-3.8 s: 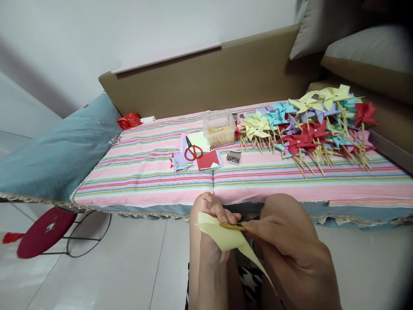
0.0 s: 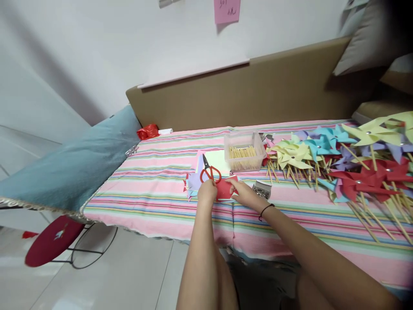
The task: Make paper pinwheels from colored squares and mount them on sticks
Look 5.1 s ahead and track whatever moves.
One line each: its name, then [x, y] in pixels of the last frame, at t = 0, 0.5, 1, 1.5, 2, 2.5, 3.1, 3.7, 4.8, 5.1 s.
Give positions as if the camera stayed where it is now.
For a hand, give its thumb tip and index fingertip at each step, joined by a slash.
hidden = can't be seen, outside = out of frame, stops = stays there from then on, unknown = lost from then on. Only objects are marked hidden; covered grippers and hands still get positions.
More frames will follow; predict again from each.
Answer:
red paper square with diagonal cuts: [225, 188] [225, 189] [228, 184] [239, 172] [246, 166] [252, 168] [251, 168] [250, 168] [238, 168] [243, 168]
left hand: [218, 186]/[217, 186] [220, 195]/[218, 192] [222, 188]/[219, 188] [232, 165]/[240, 170] [251, 169]/[245, 167] [259, 171]/[251, 166] [257, 170]/[251, 165] [255, 171]/[247, 165] [238, 168]/[234, 165] [239, 168]/[237, 166]
right hand: [235, 195]/[224, 183] [234, 195]/[231, 196] [237, 186]/[236, 187] [253, 181]/[249, 186] [268, 171]/[273, 161] [265, 175]/[274, 163] [266, 176]/[269, 164] [265, 177]/[268, 168] [262, 182]/[260, 178] [258, 182]/[254, 172]

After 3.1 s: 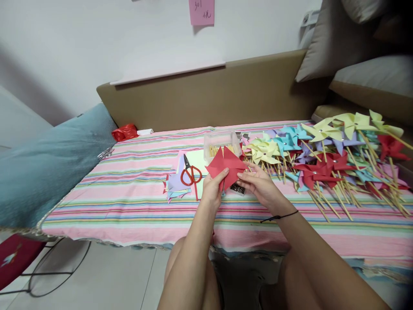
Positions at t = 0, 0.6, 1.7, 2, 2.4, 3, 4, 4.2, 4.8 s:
red paper square with diagonal cuts: [226, 167] [225, 167] [214, 167] [219, 167] [226, 176] [225, 180] [228, 176] [228, 176] [230, 197]
left hand: [230, 169]/[226, 164] [228, 169]/[222, 164] [214, 167]/[210, 165] [215, 167]/[213, 165] [222, 170]/[216, 169] [226, 172]/[218, 171] [230, 173]/[223, 168] [230, 174]/[224, 169] [229, 179]/[223, 174]
right hand: [238, 174]/[242, 162] [238, 174]/[242, 166] [235, 179]/[234, 175] [231, 180]/[229, 171] [240, 180]/[236, 177] [232, 179]/[234, 178] [232, 174]/[243, 161] [232, 173]/[244, 160] [231, 195]/[232, 171]

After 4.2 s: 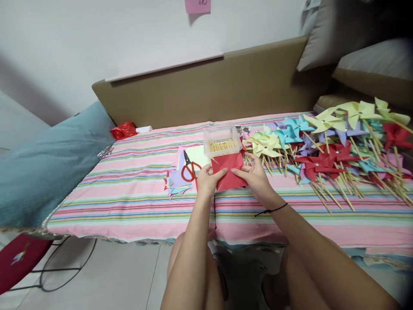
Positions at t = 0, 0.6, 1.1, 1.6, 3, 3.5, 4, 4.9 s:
red paper square with diagonal cuts: [228, 171] [231, 192] [234, 188] [235, 189] [229, 171] [233, 174] [230, 172] [237, 183]
left hand: [231, 168]/[224, 163] [229, 174]/[223, 168] [233, 177]/[227, 168] [235, 178]/[230, 176] [228, 169]/[212, 165] [232, 172]/[217, 167] [226, 172]/[210, 165] [237, 182]/[221, 170]
right hand: [232, 168]/[244, 154] [232, 189]/[232, 166] [233, 182]/[235, 163] [234, 183]/[235, 162] [234, 168]/[240, 156] [233, 171]/[244, 154] [239, 167]/[246, 154] [236, 177]/[241, 155]

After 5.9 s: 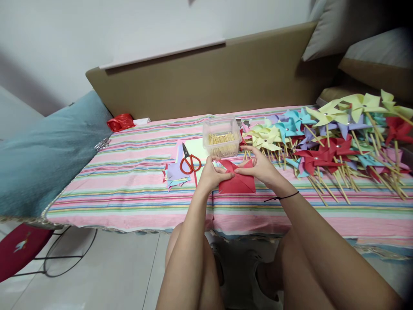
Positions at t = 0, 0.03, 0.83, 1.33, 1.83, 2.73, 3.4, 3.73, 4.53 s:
red paper square with diagonal cuts: [236, 176] [236, 176] [233, 171] [231, 168] [219, 159] [231, 153] [235, 152] [232, 153] [232, 154]
left hand: [235, 174]/[220, 162] [235, 174]/[220, 162] [233, 170]/[216, 159] [232, 165]/[214, 157] [216, 157]/[201, 155] [229, 154]/[210, 154] [234, 154]/[212, 154] [230, 154]/[211, 154] [230, 155]/[209, 155]
right hand: [235, 170]/[239, 148] [235, 170]/[240, 148] [235, 165]/[241, 148] [233, 166]/[242, 147] [248, 157]/[248, 143] [235, 156]/[238, 156] [236, 154]/[239, 154] [233, 156]/[241, 150] [235, 153]/[250, 143]

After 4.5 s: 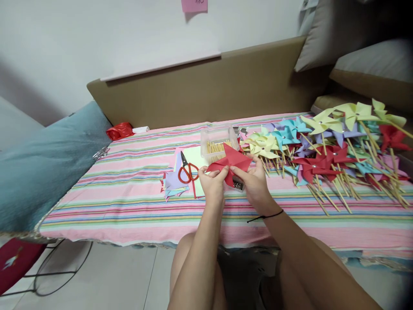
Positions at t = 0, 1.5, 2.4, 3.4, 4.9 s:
red paper square with diagonal cuts: [230, 164] [230, 180] stops
left hand: [228, 165]/[208, 165] [231, 181]/[213, 170] [233, 178]/[217, 169] stops
right hand: [233, 164]/[248, 153] [232, 180]/[236, 178] [233, 180]/[240, 157] [233, 175]/[244, 156] [232, 179]/[241, 159]

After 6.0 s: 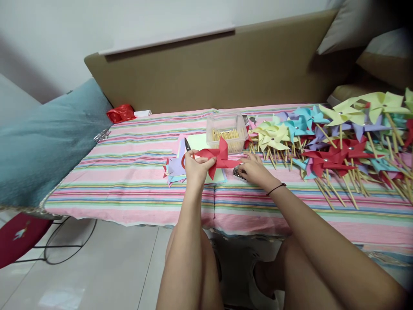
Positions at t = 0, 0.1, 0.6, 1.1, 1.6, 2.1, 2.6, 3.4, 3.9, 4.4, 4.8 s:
red paper square with diagonal cuts: [218, 159] [218, 159] [217, 158] [220, 159] [222, 159] [230, 159] [233, 157] stops
small metal pin: hidden hidden [242, 163] [244, 164] [249, 156] [233, 160] [237, 159] stops
left hand: [217, 158]/[198, 152] [216, 158]/[199, 152] [215, 158]/[198, 153] [218, 159]/[200, 152] [221, 159]/[203, 152] [228, 161]/[209, 152] [233, 159]/[212, 151] [233, 160]/[213, 152] [233, 160]/[213, 153] stops
right hand: [241, 170]/[240, 176] [240, 170]/[240, 176] [242, 166]/[242, 171] [247, 163]/[248, 165] [249, 156]/[251, 155] [237, 163]/[235, 162] [239, 159]/[238, 159] [239, 161]/[237, 163] [239, 160]/[237, 162] stops

